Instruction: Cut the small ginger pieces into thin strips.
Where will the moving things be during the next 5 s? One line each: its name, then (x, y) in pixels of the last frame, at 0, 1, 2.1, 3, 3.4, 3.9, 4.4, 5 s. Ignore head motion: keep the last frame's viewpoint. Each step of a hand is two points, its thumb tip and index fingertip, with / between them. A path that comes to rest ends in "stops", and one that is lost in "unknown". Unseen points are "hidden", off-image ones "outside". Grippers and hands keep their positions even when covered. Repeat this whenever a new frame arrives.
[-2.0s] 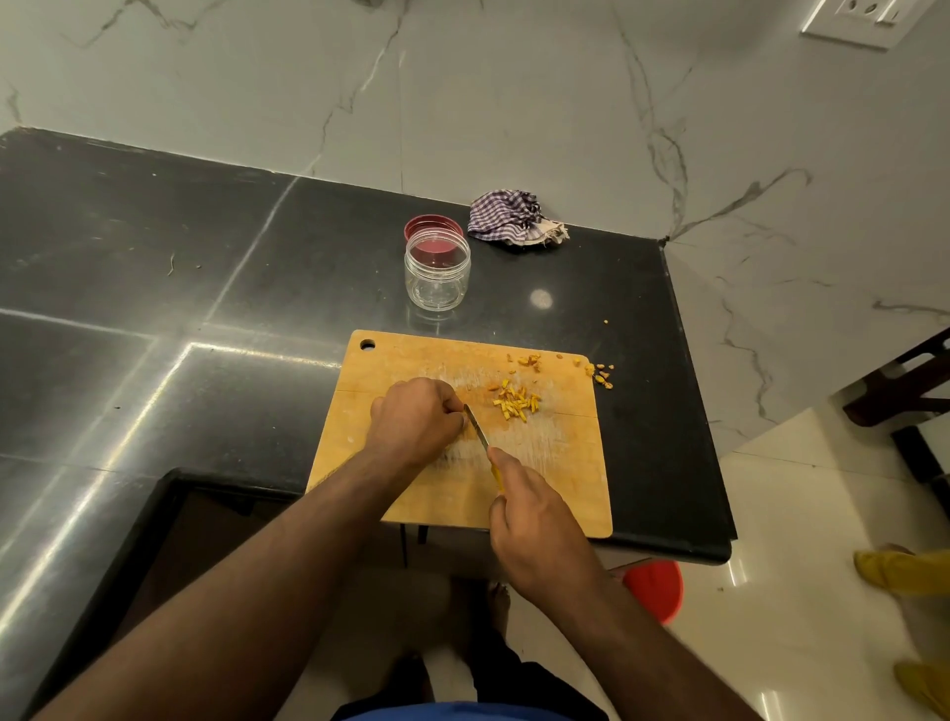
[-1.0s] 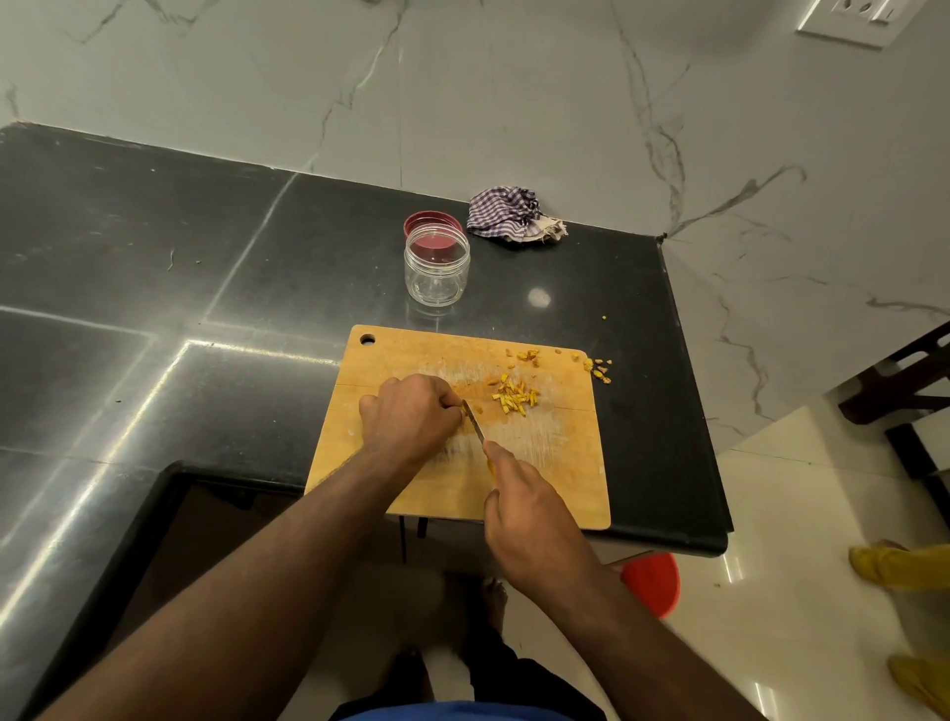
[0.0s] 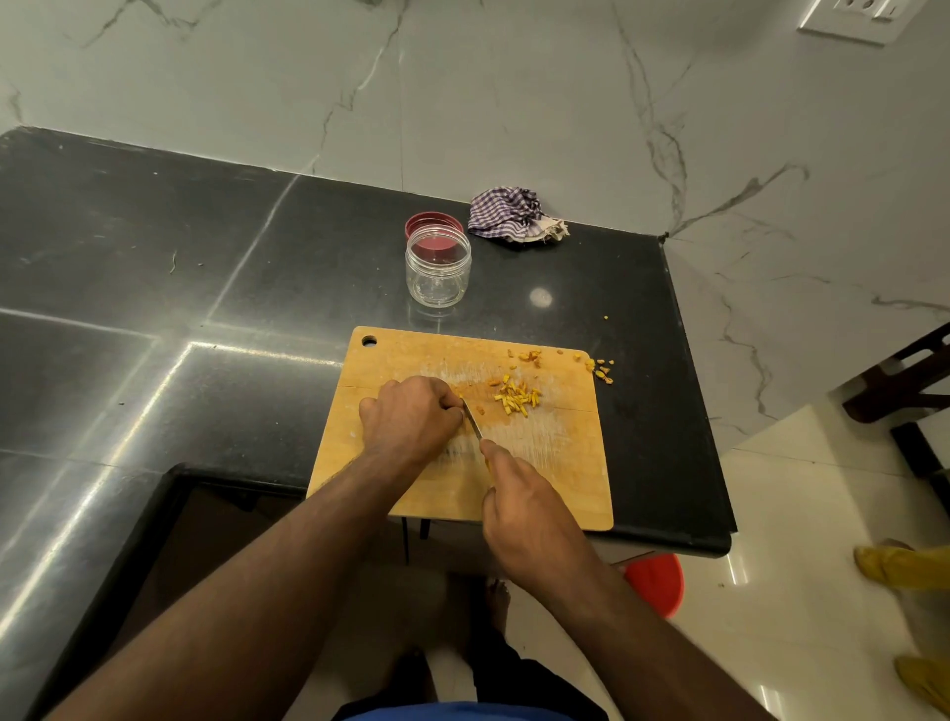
yellow-handled knife: (479, 439) (481, 444) (532, 444) (505, 465) (482, 469) (514, 455) (532, 464) (523, 454)
small ginger slice: hidden hidden hidden hidden (409, 420) (448, 412) (457, 413) (456, 414)
left hand: (453, 401)/(457, 407) (455, 399)/(454, 404) (390, 392)/(401, 378) (407, 412)/(409, 405) (407, 412)/(408, 407) (449, 409)/(452, 395) (458, 415)/(456, 401) (456, 416)/(455, 401)
right hand: (490, 479)/(482, 428) (495, 488)/(485, 437) (543, 481)/(531, 432) (523, 499)/(508, 452) (499, 501)/(485, 454) (528, 489)/(515, 444) (550, 490)/(536, 461) (542, 491)/(524, 448)

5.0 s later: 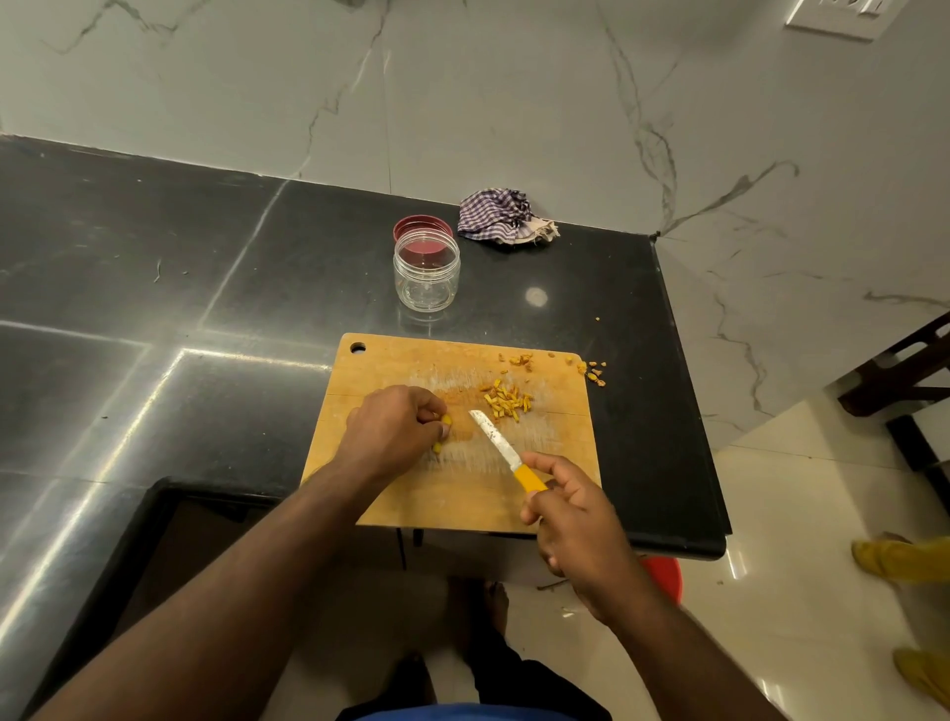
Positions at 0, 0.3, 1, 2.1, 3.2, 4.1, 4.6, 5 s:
yellow-handled knife: (514, 461) (485, 454) (466, 447) (473, 460) (487, 460) (480, 472) (466, 452) (494, 468)
right hand: (533, 498)/(514, 455) (498, 487)/(491, 436) (483, 504)/(471, 447) (486, 504)/(475, 448) (496, 505)/(488, 448) (493, 515)/(482, 460) (478, 490)/(469, 438) (510, 499)/(495, 450)

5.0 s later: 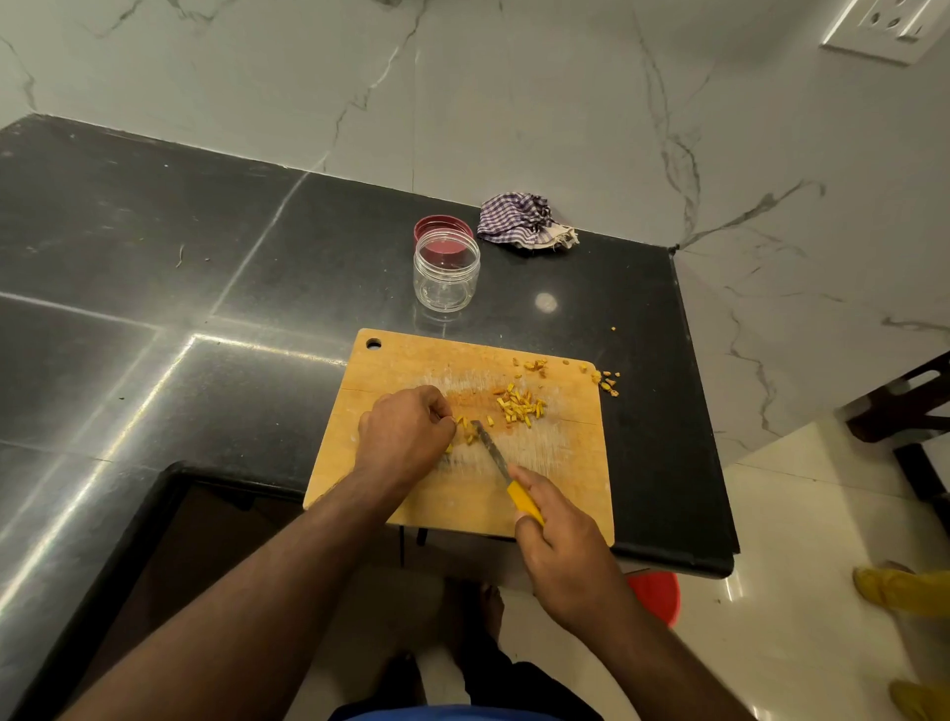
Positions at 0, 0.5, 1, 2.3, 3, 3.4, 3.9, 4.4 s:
yellow-handled knife: (506, 473) (524, 463) (504, 459) (493, 480) (471, 490) (475, 479) (509, 471) (511, 465)
small ginger slice: hidden hidden hidden (405, 441) (400, 412) (402, 411) (443, 417) (455, 424)
left hand: (450, 416)/(452, 415) (411, 404)/(428, 396) (386, 397)/(400, 387) (408, 437)/(411, 430) (402, 409)/(402, 398) (400, 408)/(402, 395) (440, 415)/(444, 400) (451, 416)/(450, 402)
right hand: (521, 505)/(508, 455) (535, 498)/(524, 447) (524, 502)/(505, 454) (510, 510)/(498, 463) (493, 524)/(478, 474) (494, 511)/(479, 463) (523, 504)/(512, 460) (526, 499)/(515, 450)

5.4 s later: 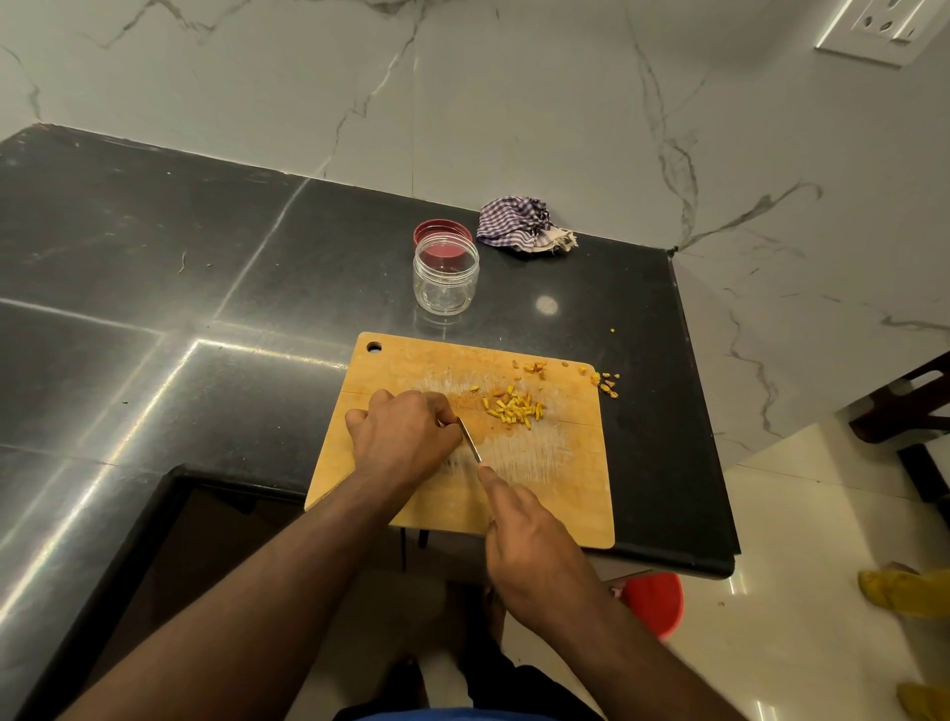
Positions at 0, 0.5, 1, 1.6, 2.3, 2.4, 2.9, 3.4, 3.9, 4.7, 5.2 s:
yellow-handled knife: (475, 452) (489, 463) (474, 453) (479, 459) (485, 464) (483, 463) (483, 474) (485, 477) (499, 470) (522, 454) (504, 460)
left hand: (457, 415)/(452, 418) (453, 417)/(451, 411) (451, 415)/(450, 417) (451, 417)/(449, 422) (449, 418)/(447, 420) (449, 418)/(447, 421) (449, 417)/(446, 423) (418, 411)/(431, 404) (381, 403)/(391, 386) stops
right hand: (488, 511)/(478, 454) (499, 505)/(492, 447) (487, 506)/(478, 448) (489, 501)/(480, 443) (499, 508)/(490, 451) (494, 505)/(485, 448) (497, 518)/(486, 463) (509, 517)/(491, 465) (519, 508)/(503, 456) (531, 492)/(522, 442) (516, 505)/(500, 454)

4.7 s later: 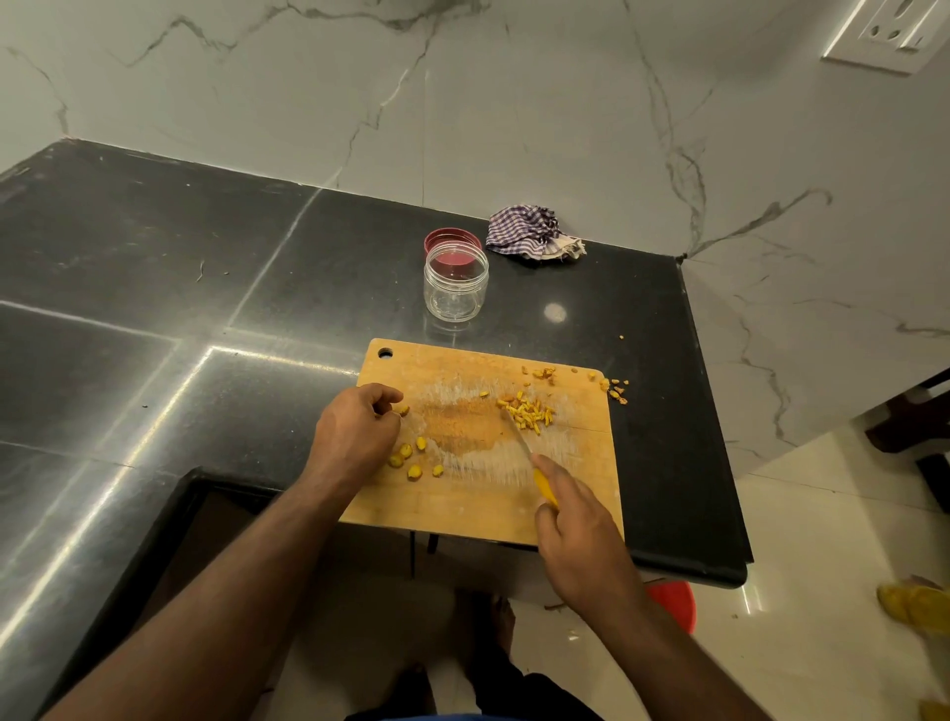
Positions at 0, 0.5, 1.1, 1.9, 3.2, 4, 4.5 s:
yellow-handled knife: (531, 459) (514, 465) (504, 474) (513, 468) (485, 454) (485, 456) (507, 469)
small ginger slice: hidden hidden (419, 426) (464, 434) stops
left hand: (388, 408)/(397, 387) (392, 409)/(398, 390) (419, 416)/(416, 411) (466, 424)/(457, 415) (461, 421)/(461, 423) stops
right hand: (541, 497)/(531, 447) (525, 510)/(509, 459) (526, 511)/(507, 461) (531, 507)/(518, 453) (504, 514)/(488, 452) (501, 506)/(488, 450) (524, 518)/(511, 460)

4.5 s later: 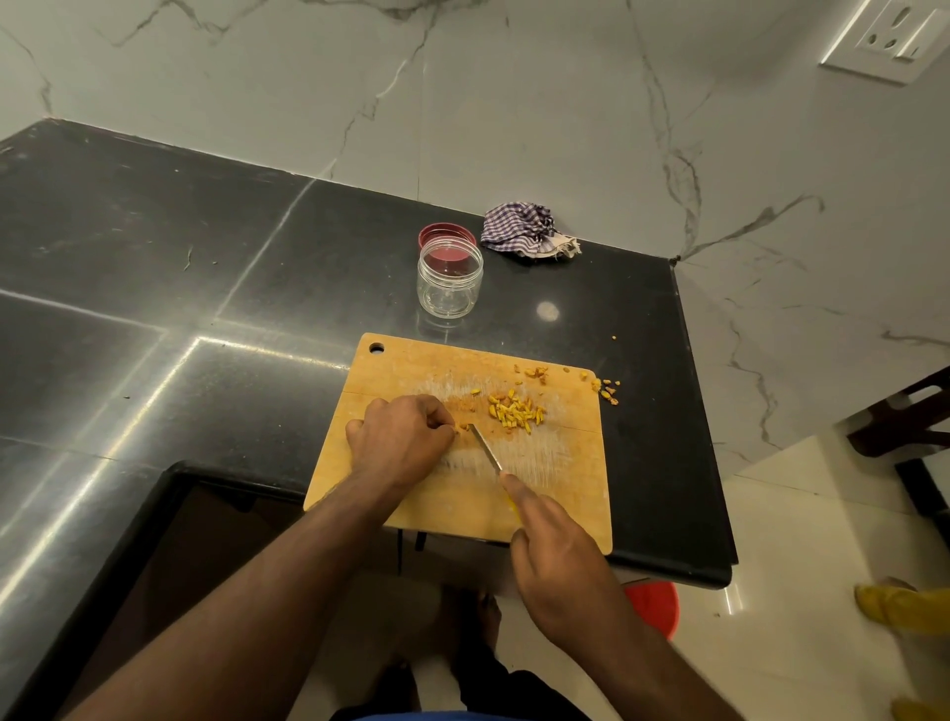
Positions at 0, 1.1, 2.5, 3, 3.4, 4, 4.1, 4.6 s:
yellow-handled knife: (497, 468) (492, 474) (480, 461) (475, 460) (493, 470) (472, 456) (477, 470) (476, 461)
small ginger slice: hidden (410, 445) (451, 426) stops
left hand: (446, 421)/(450, 424) (411, 434)/(417, 429) (449, 424)/(449, 418) (446, 421)/(449, 428) (448, 422)/(450, 423) (446, 418)/(448, 424) stops
right hand: (514, 517)/(501, 459) (507, 515)/(496, 459) (494, 503)/(485, 448) (487, 504)/(478, 448) (501, 515)/(493, 459) (483, 505)/(474, 449) (488, 518)/(478, 461) (484, 503)/(477, 447)

